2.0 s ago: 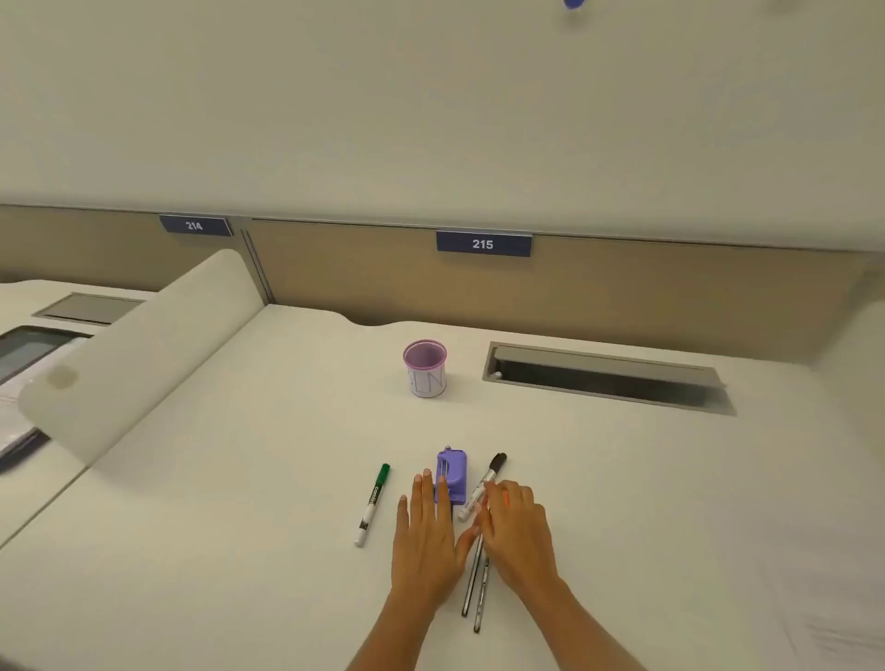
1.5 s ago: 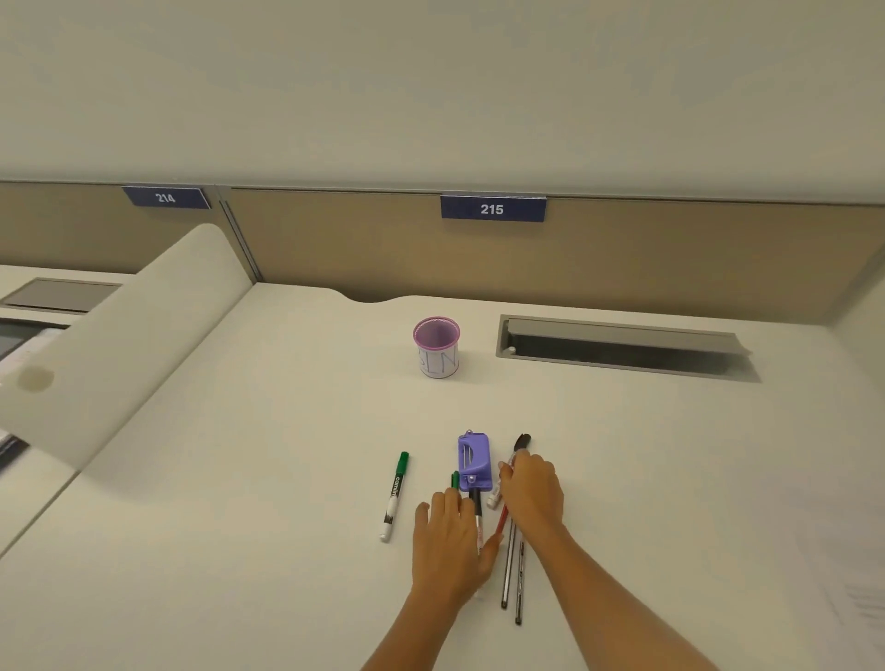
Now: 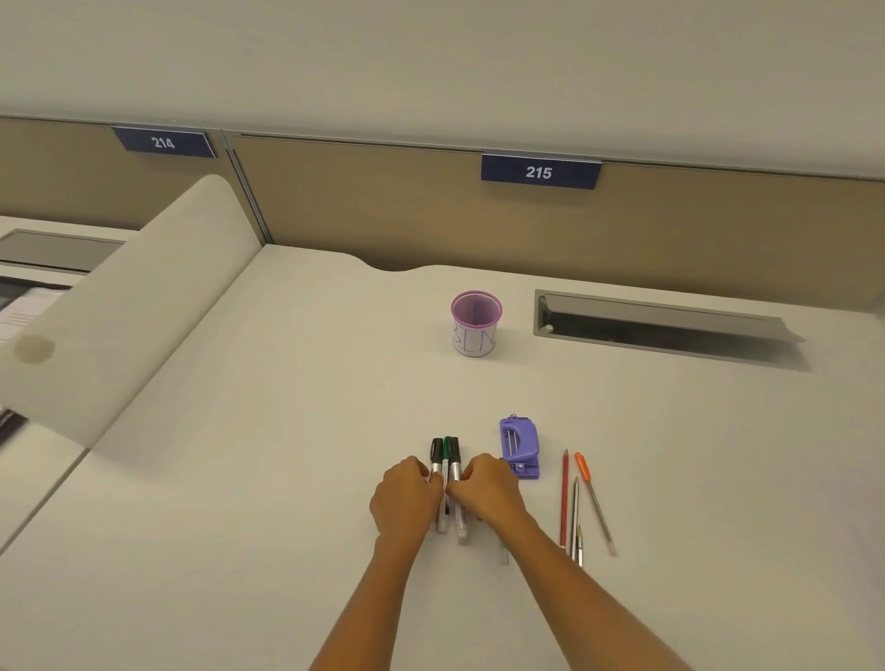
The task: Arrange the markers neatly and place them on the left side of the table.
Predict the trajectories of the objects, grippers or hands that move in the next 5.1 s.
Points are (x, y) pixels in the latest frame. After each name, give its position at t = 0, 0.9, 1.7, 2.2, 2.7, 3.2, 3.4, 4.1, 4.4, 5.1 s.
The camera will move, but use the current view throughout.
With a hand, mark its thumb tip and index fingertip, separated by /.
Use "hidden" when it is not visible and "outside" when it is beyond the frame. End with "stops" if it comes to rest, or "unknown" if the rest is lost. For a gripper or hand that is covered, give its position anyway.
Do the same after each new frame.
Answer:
bunch of white markers with black and green caps: (448, 484) (448, 476) (449, 466) (402, 455) (307, 416) (293, 401) stops
left hand: (431, 472)/(424, 474) (443, 471)/(441, 466) (453, 477)/(455, 463) (407, 456)/(396, 449) (302, 410)/(301, 408) (291, 395)/(286, 396) (290, 395)/(283, 396) (285, 389)/(280, 387) (281, 383)/(274, 387) (372, 410)/(372, 405)
right hand: (450, 489)/(460, 493) (445, 476)/(450, 461) (456, 473)/(451, 453) (399, 457)/(404, 441) (295, 412)/(310, 403) (280, 397)/(294, 399) (288, 396)/(301, 400) (306, 396)/(309, 396) (303, 393)/(309, 397) (399, 403)/(403, 399)

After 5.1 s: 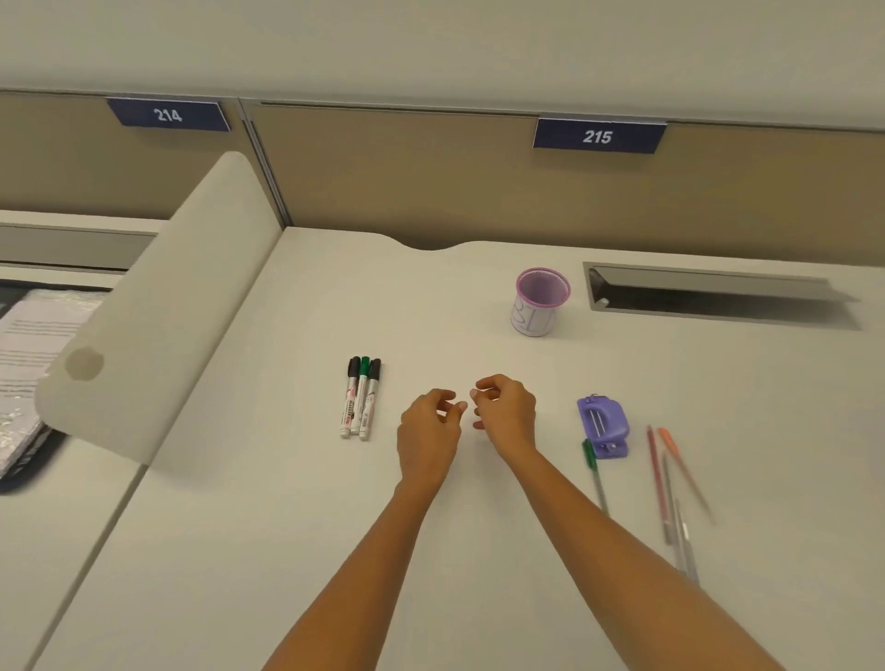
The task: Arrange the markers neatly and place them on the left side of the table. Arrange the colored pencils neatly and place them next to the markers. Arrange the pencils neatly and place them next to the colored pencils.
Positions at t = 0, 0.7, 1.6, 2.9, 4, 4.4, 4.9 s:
thin green-capped pen: (597, 481) (604, 494) (559, 460) (389, 400) (379, 393) (378, 402) (378, 402)
thin orange-capped pen: (686, 472) (692, 471) (570, 463) (393, 398) (385, 396) stops
left hand: (468, 403)/(461, 397) (619, 486)/(603, 484) (560, 473)/(568, 463) (343, 373)/(350, 370) (368, 387)/(354, 370) (521, 431)/(515, 428) (673, 490)/(652, 487)
right hand: (485, 393)/(486, 388) (690, 466)/(697, 466) (577, 475)/(576, 462) (384, 395)/(385, 396) (427, 401)/(428, 389) (575, 417)/(572, 409) (679, 527)/(699, 534)

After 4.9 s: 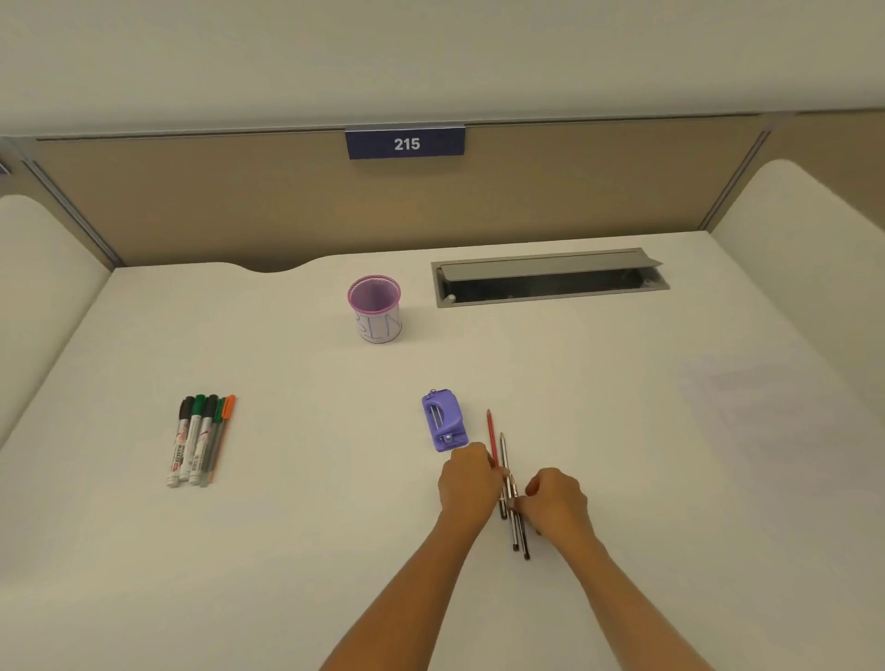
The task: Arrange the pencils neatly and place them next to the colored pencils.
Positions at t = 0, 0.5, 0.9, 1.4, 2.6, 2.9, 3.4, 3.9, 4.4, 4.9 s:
bunch of red and silver pencils: (506, 483) (502, 469) (500, 465) (495, 459) (472, 454) (473, 459) (428, 459) (335, 450) (268, 436) (260, 438)
left hand: (502, 467)/(487, 467) (493, 463)/(487, 472) (500, 464)/(486, 470) (491, 457)/(486, 459) (471, 466)/(476, 455) (466, 473)/(477, 458) (414, 481)/(425, 467) (308, 471)/(316, 457) (201, 440)/(210, 428) (153, 448)/(151, 442)
right hand: (509, 501)/(527, 503) (505, 468)/(508, 468) (517, 452)/(516, 447) (515, 466)/(514, 465) (481, 471)/(475, 459) (482, 480)/(473, 474) (430, 482)/(424, 470) (319, 474)/(320, 466) (236, 452)/(255, 450) (212, 453)/(236, 447)

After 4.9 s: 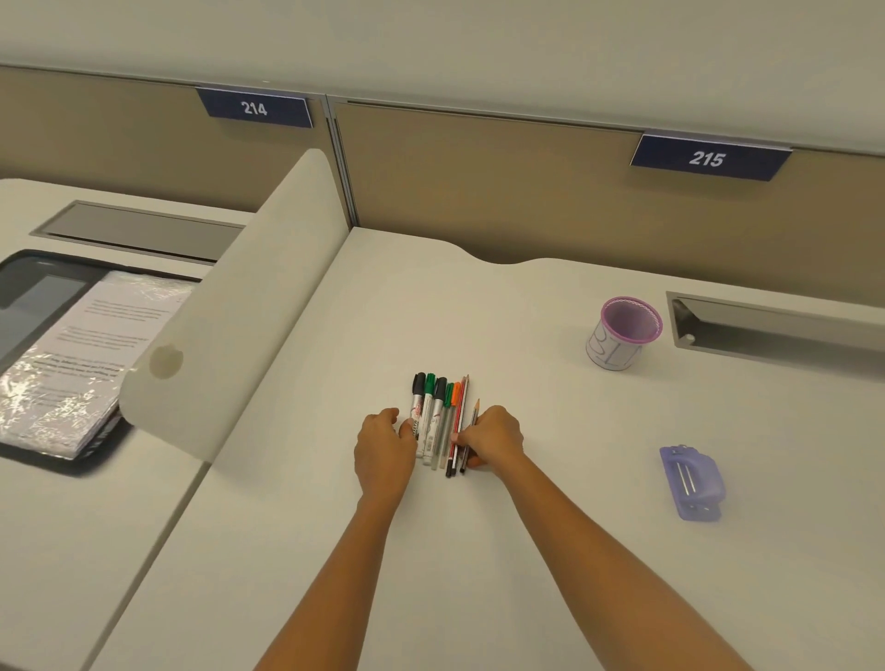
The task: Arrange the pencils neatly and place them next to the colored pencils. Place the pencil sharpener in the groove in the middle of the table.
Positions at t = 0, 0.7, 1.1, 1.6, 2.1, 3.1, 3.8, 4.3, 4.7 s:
bunch of red and silver pencils: (459, 427) (459, 425) (459, 421) (433, 415) stops
purple hole punch: (691, 483) (691, 483) (691, 483) (695, 493) (797, 473) (815, 388) (815, 385) (820, 381) (822, 382)
left hand: (405, 421)/(396, 411) (403, 421)/(412, 431) (464, 424)/(470, 401) (692, 530)/(679, 544) (763, 479)/(769, 475) (784, 372)/(763, 379) (791, 370)/(773, 376) (802, 375)/(778, 366) outside/(854, 432)
right hand: (448, 440)/(465, 439) (471, 436)/(472, 437) (626, 423)/(618, 412) (703, 474)/(701, 468) (833, 474)/(821, 467) (847, 382)/(845, 394) (843, 377)/(845, 391) (849, 373)/(843, 387) outside

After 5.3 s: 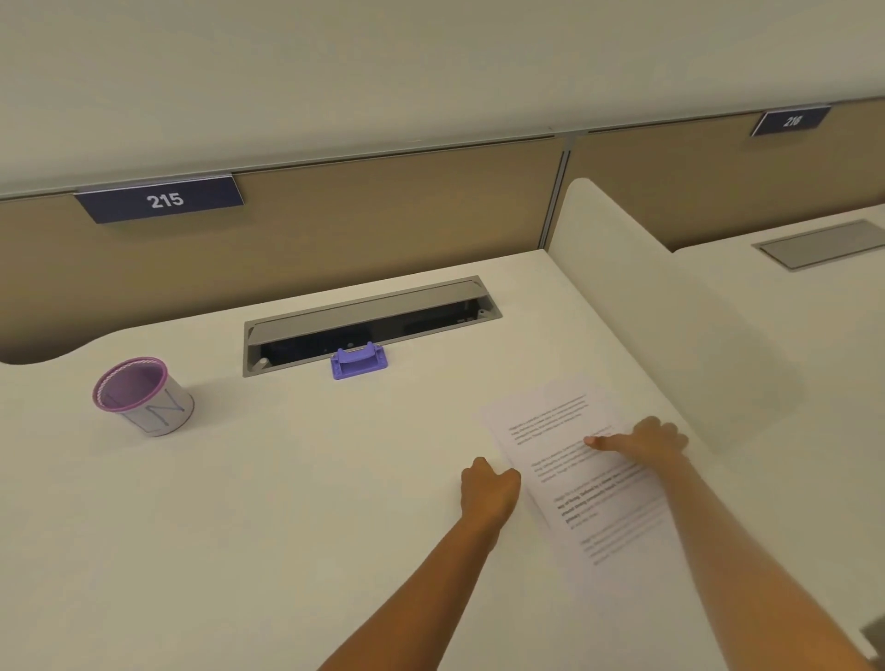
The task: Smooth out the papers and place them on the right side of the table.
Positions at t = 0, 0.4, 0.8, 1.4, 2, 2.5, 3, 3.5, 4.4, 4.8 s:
stack of printed papers: (588, 484) (542, 518) (460, 547) (394, 509) (366, 443) (363, 426) (331, 405) (383, 453) (372, 440) (386, 410)
left hand: (511, 474)/(493, 468) (489, 497)/(466, 485) (390, 524)/(400, 519) (334, 501)/(342, 474) (269, 475)/(271, 445) (273, 460)/(285, 441) (272, 463)/(273, 447) (252, 473)/(265, 453) (259, 479)/(274, 473) (312, 507)/(321, 494)
right hand: (584, 441)/(651, 433) (543, 489)/(589, 471) (440, 542)/(447, 508) (390, 542)/(388, 489) (414, 464)/(410, 428) (413, 460)/(418, 427) (391, 462)/(382, 442) (452, 467)/(447, 434) (468, 439)/(478, 411) (390, 467)/(389, 436)

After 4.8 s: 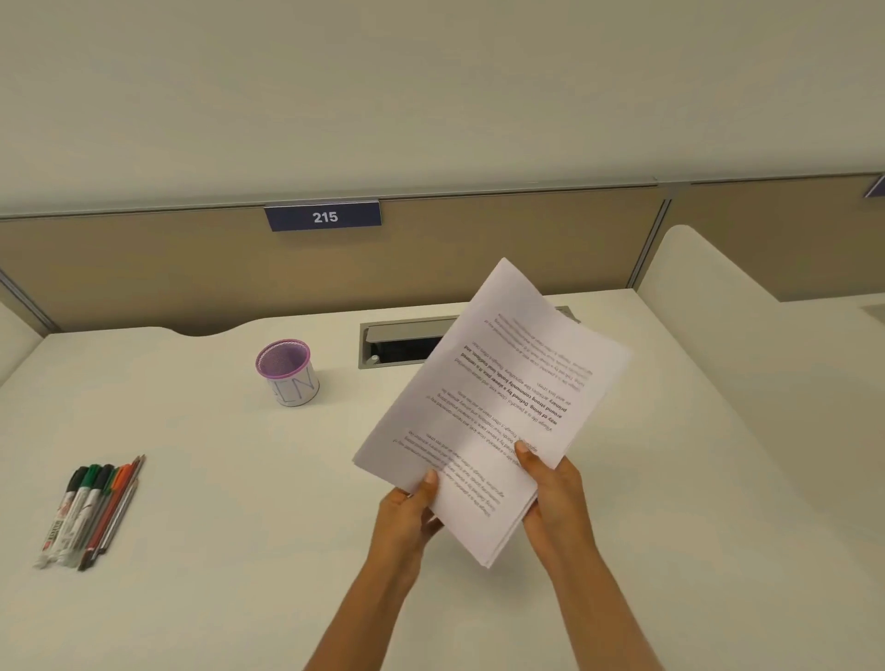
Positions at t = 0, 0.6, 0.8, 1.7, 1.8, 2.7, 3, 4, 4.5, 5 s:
stack of printed papers: (494, 408) (499, 422) (508, 456) (463, 394) (468, 406) (484, 464) (489, 469) (531, 451) (583, 443) (597, 451)
left hand: (437, 474)/(443, 466) (434, 430)/(441, 412) (436, 465)/(444, 444) (423, 442)/(423, 424) (432, 454)/(432, 436) (402, 478)/(407, 462) (411, 485)/(417, 478) (480, 497)/(478, 486) (444, 416)/(445, 410) (455, 382)/(452, 358)
right hand: (513, 448)/(510, 424) (545, 452)/(532, 434) (536, 483)/(533, 459) (515, 473)/(514, 441) (512, 467)/(514, 438) (566, 490)/(555, 466) (558, 502)/(550, 480) (552, 484)/(557, 465) (599, 475)/(603, 458) (611, 481)/(613, 465)

